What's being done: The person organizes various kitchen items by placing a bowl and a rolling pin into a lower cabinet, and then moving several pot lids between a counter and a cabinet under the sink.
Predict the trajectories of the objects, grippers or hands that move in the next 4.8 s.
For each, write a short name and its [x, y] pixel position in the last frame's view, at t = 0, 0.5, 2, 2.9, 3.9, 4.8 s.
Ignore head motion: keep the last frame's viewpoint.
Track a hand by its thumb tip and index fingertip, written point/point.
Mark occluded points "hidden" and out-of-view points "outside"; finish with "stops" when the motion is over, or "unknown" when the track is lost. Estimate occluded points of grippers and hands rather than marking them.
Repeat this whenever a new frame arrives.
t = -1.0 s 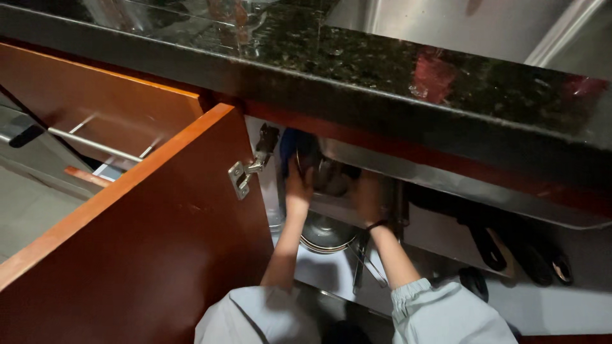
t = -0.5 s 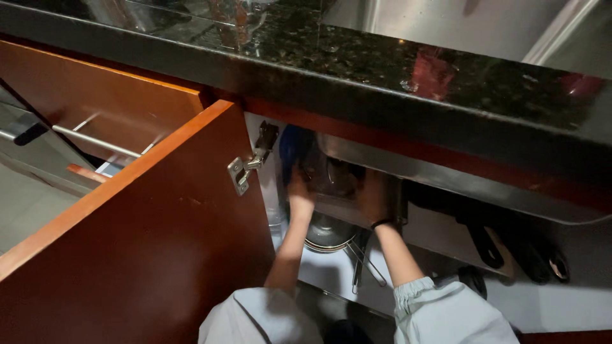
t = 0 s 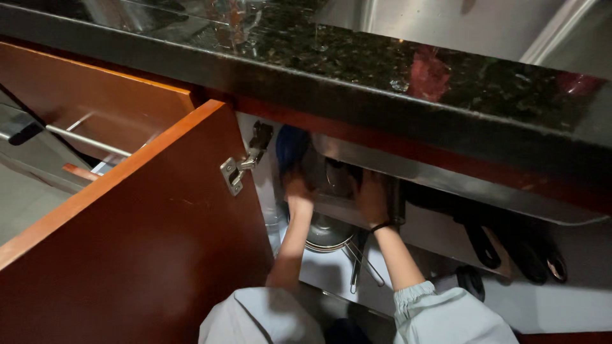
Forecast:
left hand: [320, 183]/[300, 171] [312, 191]/[295, 165] [276, 330]/[248, 307] unknown
right hand: [352, 175]/[365, 158] [353, 181]/[365, 163] [291, 325]/[297, 328] unknown

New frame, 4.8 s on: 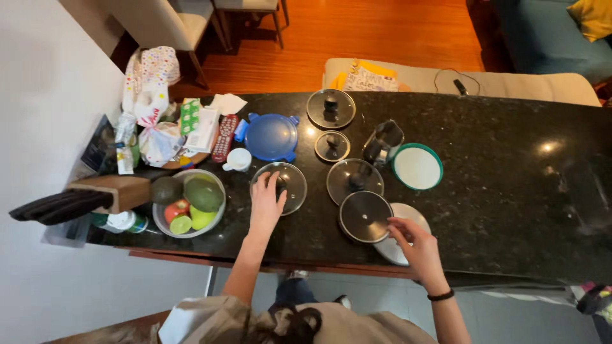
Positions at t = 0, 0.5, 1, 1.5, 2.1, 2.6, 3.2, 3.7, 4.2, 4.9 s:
large glass pot lid with black knob: [279, 188] [279, 182] [327, 174] [340, 147] [350, 122] [369, 134] [367, 139] [372, 138] [407, 144] [404, 214]
medium glass pot lid with black knob: [331, 108] [331, 108] [331, 108] [331, 108] [331, 108] [331, 108] [329, 105] [323, 93] [335, 115] [388, 195]
left hand: [284, 191]/[277, 174] [286, 187]/[286, 176] [317, 167]/[321, 158] [327, 151]/[330, 153] [337, 134]/[338, 137] [328, 103]/[327, 97] [334, 106]/[327, 95] [319, 91]/[314, 84] [314, 97]/[315, 85] [377, 177]/[389, 152]
right hand: [390, 230]/[387, 222] [347, 205]/[346, 194] [351, 190]/[358, 180] [354, 170]/[366, 150] [347, 140]/[357, 123] [373, 148]/[385, 145] [368, 154]/[380, 148] [374, 153]/[387, 145] [416, 157]/[430, 153] [404, 223]/[429, 225]

